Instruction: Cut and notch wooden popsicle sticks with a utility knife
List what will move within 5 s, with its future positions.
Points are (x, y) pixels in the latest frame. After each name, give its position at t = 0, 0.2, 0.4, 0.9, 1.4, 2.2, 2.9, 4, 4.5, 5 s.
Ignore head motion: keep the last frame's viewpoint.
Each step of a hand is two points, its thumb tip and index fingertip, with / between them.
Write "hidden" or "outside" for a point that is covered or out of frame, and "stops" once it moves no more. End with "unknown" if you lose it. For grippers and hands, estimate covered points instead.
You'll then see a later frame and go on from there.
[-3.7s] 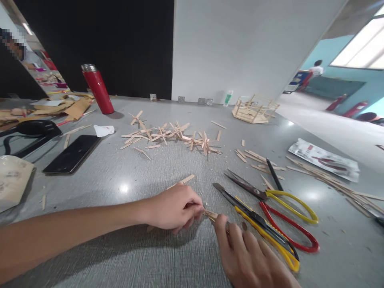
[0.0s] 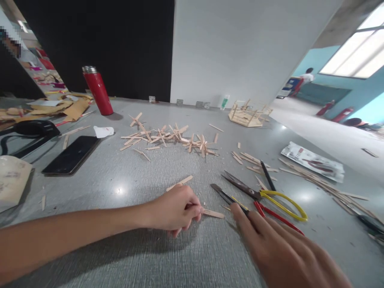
notched wooden popsicle stick: (208, 213) (208, 215) (206, 214) (205, 213) (205, 213) (208, 211) (203, 202) stops
small yellow utility knife: (245, 213) (228, 216) (215, 220) (211, 218) (211, 218) (237, 213) (211, 206) stops
left hand: (200, 210)/(194, 224) (200, 211)/(193, 222) (200, 211)/(192, 221) (200, 211)/(190, 222) (202, 209)/(193, 224) (201, 208)/(194, 223) (204, 204)/(191, 217) (204, 204)/(189, 219) (203, 205)/(190, 220) (207, 206)/(194, 218)
right hand: (272, 240)/(234, 212) (248, 228)/(224, 211) (239, 231)/(213, 211) (238, 229)/(211, 210) (239, 233)/(214, 209) (249, 230)/(226, 198) (240, 234)/(212, 199) (239, 237)/(215, 203) (239, 235)/(211, 204) (237, 233)/(210, 200)

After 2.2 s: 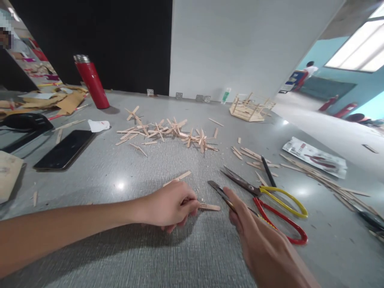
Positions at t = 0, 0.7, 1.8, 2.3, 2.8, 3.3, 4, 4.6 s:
notched wooden popsicle stick: (205, 206) (201, 197) (201, 199) (201, 199) (203, 197) stops
small yellow utility knife: (235, 209) (209, 201) (207, 203) (209, 204) (210, 203) (208, 205) stops
left hand: (198, 204)/(191, 219) (202, 200)/(188, 213) (202, 200)/(185, 215) (200, 201)/(187, 216) (205, 201)/(191, 214) (202, 201)/(187, 213) stops
right hand: (247, 226)/(224, 194) (238, 230)/(210, 195) (237, 233)/(213, 198) (237, 230)/(210, 200) (235, 229)/(208, 196) stops

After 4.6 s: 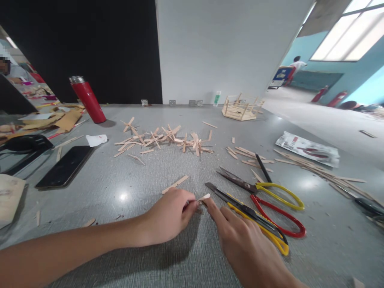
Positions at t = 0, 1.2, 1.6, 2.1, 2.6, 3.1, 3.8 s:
notched wooden popsicle stick: (200, 199) (199, 200) (217, 208) (221, 214) (204, 206) (200, 203) (203, 201)
small yellow utility knife: (206, 206) (204, 206) (226, 215) (228, 221) (211, 212) (205, 208) (207, 206)
left hand: (199, 203)/(185, 216) (198, 203)/(186, 218) (203, 226)/(208, 210) (204, 222)/(207, 224) (197, 207)/(190, 220) (196, 203)/(187, 218) (196, 204)/(190, 216)
right hand: (234, 229)/(206, 200) (231, 226)/(207, 200) (230, 220)/(219, 215) (242, 231)/(227, 213) (237, 234)/(213, 207) (234, 231)/(211, 203) (229, 217)/(215, 218)

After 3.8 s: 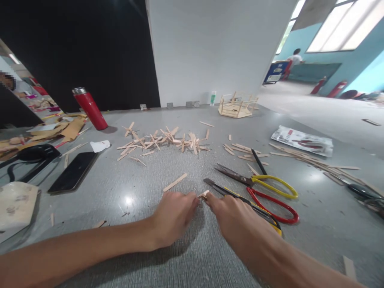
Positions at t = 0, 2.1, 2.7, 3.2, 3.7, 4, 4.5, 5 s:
notched wooden popsicle stick: (202, 195) (197, 208) (197, 209) (197, 210) (198, 208) (197, 195) (201, 209) (199, 212)
small yellow utility knife: (206, 200) hidden (203, 214) (212, 208) (219, 203) (215, 201) (217, 207) (212, 212)
flat wooden popsicle stick: (164, 225) (164, 225) (164, 225) (164, 225) (169, 227) (178, 231) (173, 241) (173, 241)
left hand: (195, 199)/(191, 211) (191, 210)/(184, 219) (191, 210)/(182, 220) (190, 210)/(182, 218) (192, 207)/(185, 217) (198, 198)/(189, 208) (198, 209)/(201, 207) (195, 209)/(191, 210)

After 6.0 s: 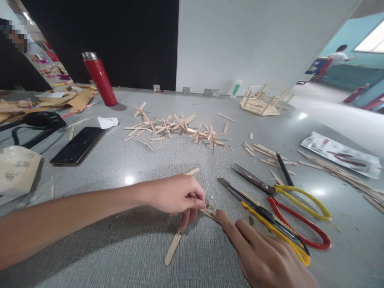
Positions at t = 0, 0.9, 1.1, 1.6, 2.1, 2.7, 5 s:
notched wooden popsicle stick: (208, 213) (207, 210) (208, 212) (208, 211) (208, 212) (208, 211) (277, 240)
left hand: (206, 208)/(197, 218) (207, 210)/(198, 213) (211, 212)/(198, 214) (210, 212)/(197, 214) (207, 209)/(198, 214) (208, 211)/(198, 215) (248, 240)/(246, 264)
right hand: (255, 247)/(219, 215) (251, 242)/(217, 212) (244, 231)/(215, 210) (251, 238)/(217, 211) (251, 241)/(220, 213) (252, 236)/(220, 213) unknown

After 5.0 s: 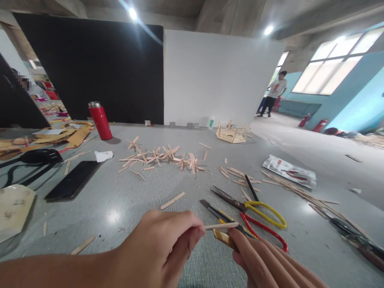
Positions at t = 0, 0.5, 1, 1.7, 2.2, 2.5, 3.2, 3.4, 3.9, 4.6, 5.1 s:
notched wooden popsicle stick: (215, 227) (212, 228) (195, 230) (192, 230) (193, 230) (193, 230) (192, 229) (192, 229) (191, 228) (192, 229) (205, 251)
small yellow utility knife: hidden hidden (207, 237) (199, 234) (200, 234) (200, 235) (199, 234) (198, 234) (196, 234) (200, 235) (212, 250)
left hand: (200, 229)/(202, 247) (200, 225)/(195, 253) (191, 230)/(179, 239) (188, 229)/(179, 237) (189, 229)/(180, 238) (188, 228)/(181, 237) (190, 228)/(180, 237) (188, 228)/(180, 237) (190, 229)/(180, 238) (192, 228)/(180, 237) (208, 234)/(193, 245)

